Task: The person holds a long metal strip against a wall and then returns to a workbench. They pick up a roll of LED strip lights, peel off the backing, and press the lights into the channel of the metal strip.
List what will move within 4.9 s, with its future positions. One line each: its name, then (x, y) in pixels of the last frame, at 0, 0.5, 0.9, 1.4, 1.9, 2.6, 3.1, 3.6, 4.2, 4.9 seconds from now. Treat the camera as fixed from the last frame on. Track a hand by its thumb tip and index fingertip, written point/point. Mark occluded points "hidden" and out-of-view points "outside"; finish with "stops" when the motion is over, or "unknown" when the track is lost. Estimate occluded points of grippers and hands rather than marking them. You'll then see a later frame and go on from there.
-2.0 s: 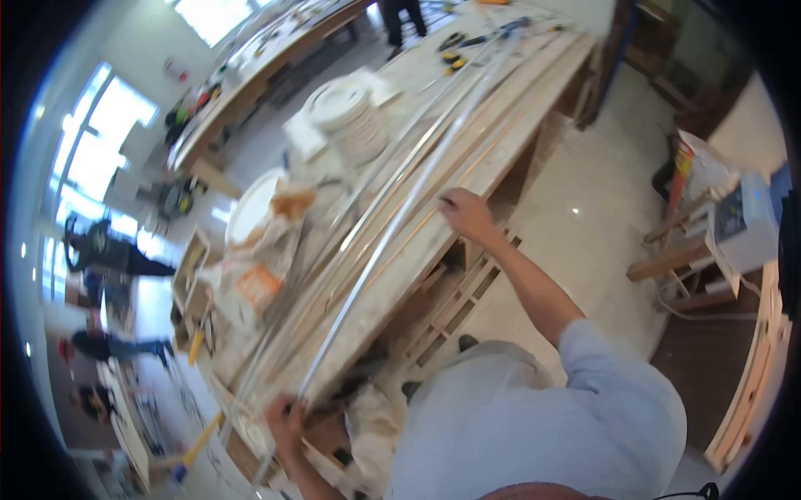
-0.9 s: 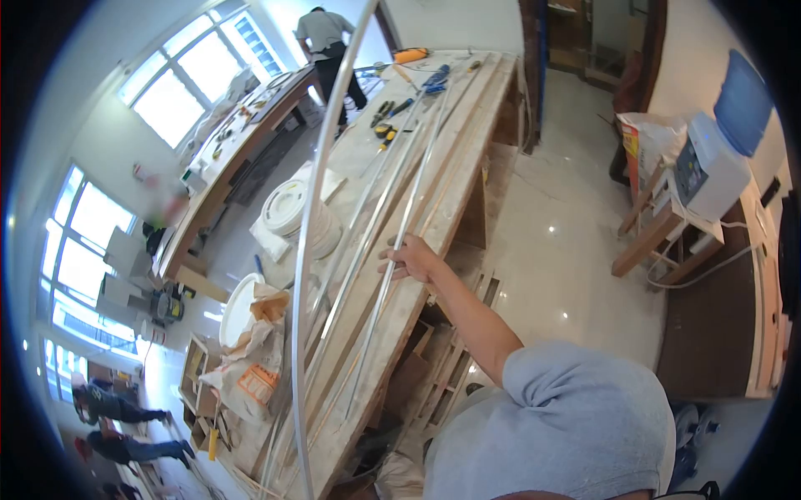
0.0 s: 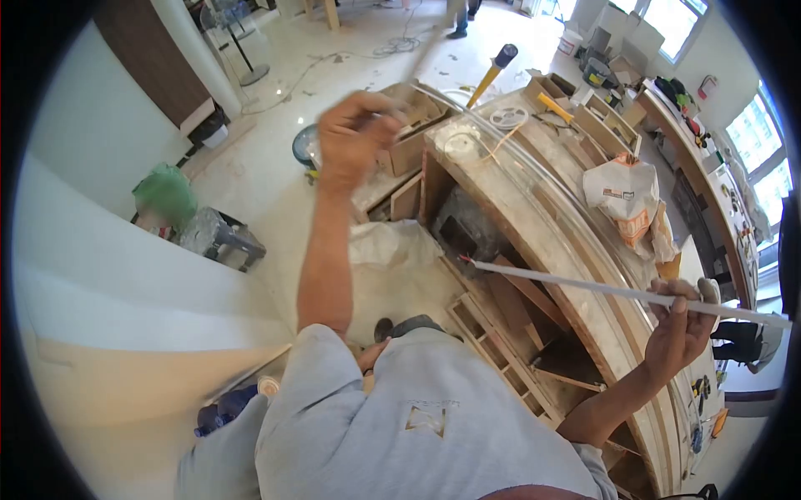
long silver metal strip: (407, 81) (206, 117) (160, 104) (182, 48) (218, 12) outside outside outside outside outside
shorter metal strip with LED tape: (713, 309) (569, 153) (288, 65) (278, 33) (298, 2) outside outside outside outside outside
left hand: (401, 117)/(397, 111) (217, 140)/(220, 136) (164, 117)/(168, 116) (185, 65)/(190, 61) (208, 42)/(211, 42) (260, 11)/(264, 10) outside outside outside outside
right hand: (683, 297)/(701, 275) (540, 163)/(559, 139) (303, 107)/(308, 88) (255, 78)/(257, 76) (262, 43)/(265, 44) (290, 17)/(292, 19) outside outside outside outside

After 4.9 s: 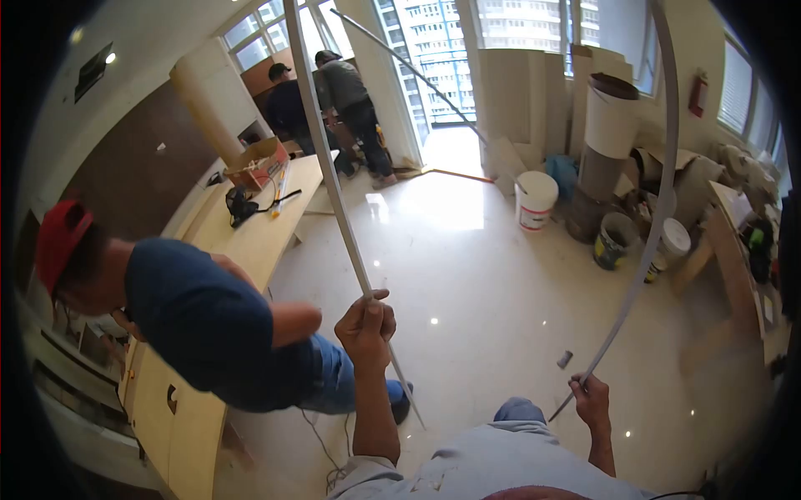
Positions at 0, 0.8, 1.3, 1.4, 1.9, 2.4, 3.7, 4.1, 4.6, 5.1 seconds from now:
long silver metal strip: (354, 256) (313, 122) (312, 97) (312, 96) (311, 91) (332, 78) (332, 64) (318, 69) (305, 67) (304, 58)
shorter metal strip with LED tape: (653, 244) (431, 115) (410, 98) (404, 99) (379, 80) (394, 79) (402, 68) (385, 72) (363, 66) (369, 59)
left hand: (377, 299)/(385, 291) (325, 126)/(334, 127) (322, 97)/(329, 102) (321, 96)/(328, 101) (317, 90)/(322, 93) (331, 80)/(334, 82) (329, 59)/(331, 60) (314, 66)/(318, 66) (303, 64)/(306, 65) (306, 58)/(306, 57)
right hand: (574, 379)/(575, 377) (467, 166)/(466, 164) (432, 146)/(433, 146) (424, 143)/(425, 142) (390, 116)/(390, 116) (381, 111)/(381, 110) (387, 93)/(386, 92) (367, 97)/(367, 97) (349, 89)/(349, 89) (351, 86)/(351, 86)

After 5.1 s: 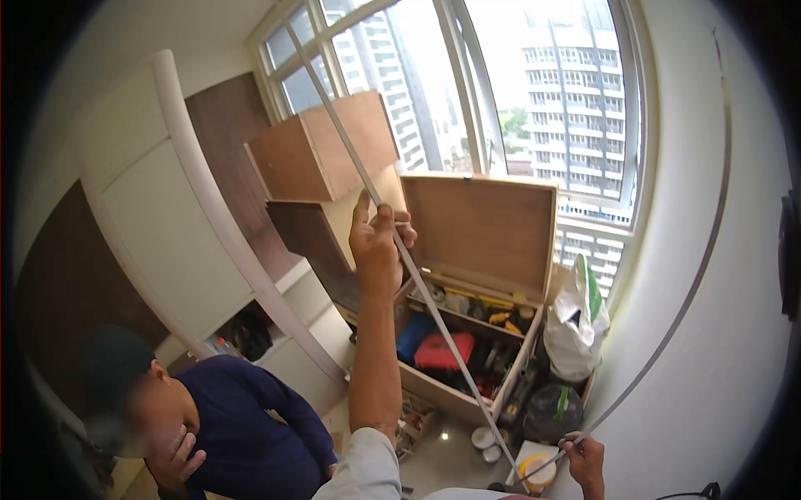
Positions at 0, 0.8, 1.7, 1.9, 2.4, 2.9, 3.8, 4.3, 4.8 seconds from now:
long silver metal strip: (379, 206) (359, 125) (411, 96) (410, 93) (417, 74) (419, 74) (427, 75) stops
shorter metal strip with LED tape: (676, 325) (681, 290) (677, 364) (675, 363) (623, 322) (578, 287) (587, 299) (589, 305) (585, 295)
left hand: (392, 213)/(389, 196) (360, 116)/(361, 113) (348, 83)/(357, 81) (343, 82)/(351, 79) (363, 77)/(367, 75) (381, 77)/(383, 77) (391, 77)/(391, 77) stops
right hand: (566, 442)/(567, 437) (559, 363)/(564, 358) (534, 365)/(538, 352) (533, 368)/(536, 355) (507, 328)/(510, 318) (482, 303)/(484, 296) (491, 307)/(497, 304) stops

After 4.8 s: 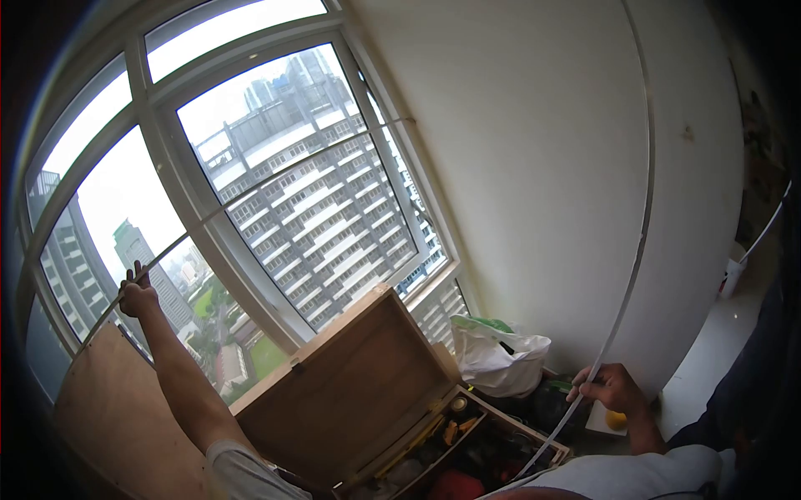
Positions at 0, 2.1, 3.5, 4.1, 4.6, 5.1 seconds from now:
long silver metal strip: (169, 249) (156, 265) (193, 248) (191, 244) stops
shorter metal strip with LED tape: (636, 266) (582, 250) (595, 247) (594, 159) (573, 122) (561, 113)
left hand: (126, 274)/(128, 276) (140, 270)/(139, 268) (137, 277)/(143, 273) (135, 272)/(145, 265) stops
right hand: (583, 386)/(578, 382) (550, 395)/(542, 387) (591, 354)/(591, 354) (635, 184)/(636, 181) (622, 128)/(619, 122) (601, 110)/(601, 107)

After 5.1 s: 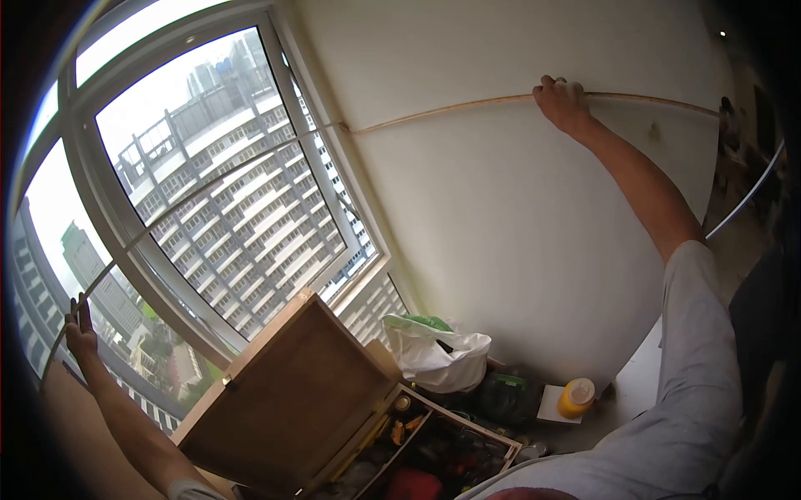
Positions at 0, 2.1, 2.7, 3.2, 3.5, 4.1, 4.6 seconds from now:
long silver metal strip: (109, 266) (205, 187) (108, 267) (108, 267) (111, 264) (119, 256) (120, 254)
shorter metal strip with LED tape: (503, 100) (506, 116) (496, 116) (498, 117) (502, 116) stops
left hand: (67, 312)/(73, 294) (82, 295)/(76, 289) (68, 312)/(74, 292) stops
right hand: (552, 98)/(552, 95) (537, 115)/(539, 117) (537, 109)/(536, 109) (540, 110)/(540, 110) stops

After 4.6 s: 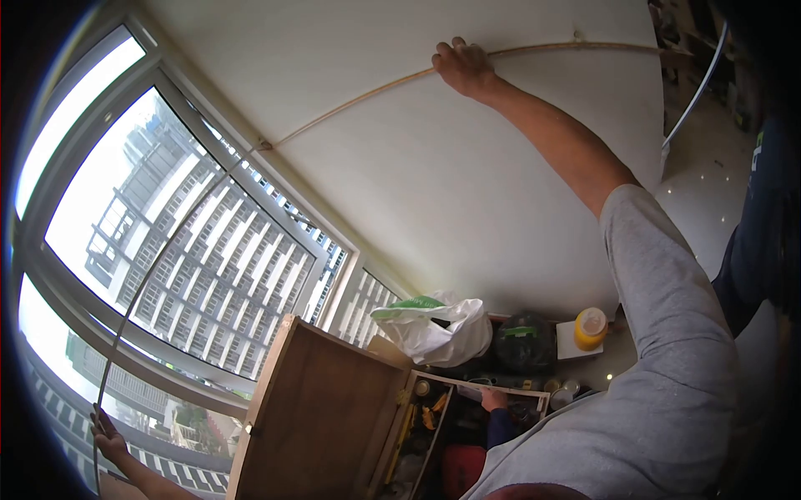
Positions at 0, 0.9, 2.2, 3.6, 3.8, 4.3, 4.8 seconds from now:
long silver metal strip: (113, 352) (113, 349) (104, 349) (100, 373) stops
shorter metal strip with LED tape: (413, 77) (415, 76) (423, 77) (406, 59) (402, 57) (400, 52) (413, 39)
left hand: (93, 421)/(92, 407) (90, 421)/(91, 406) (87, 418)/(84, 402) (96, 428)/(85, 418) (94, 430)/(88, 423) (97, 431)/(90, 425) (97, 428)/(87, 415)
right hand: (449, 62)/(450, 62) (448, 63)/(449, 62) (452, 74)/(452, 66) (438, 50)/(437, 47) (432, 49)/(434, 44) (432, 41)/(429, 37) (451, 36)/(447, 31)

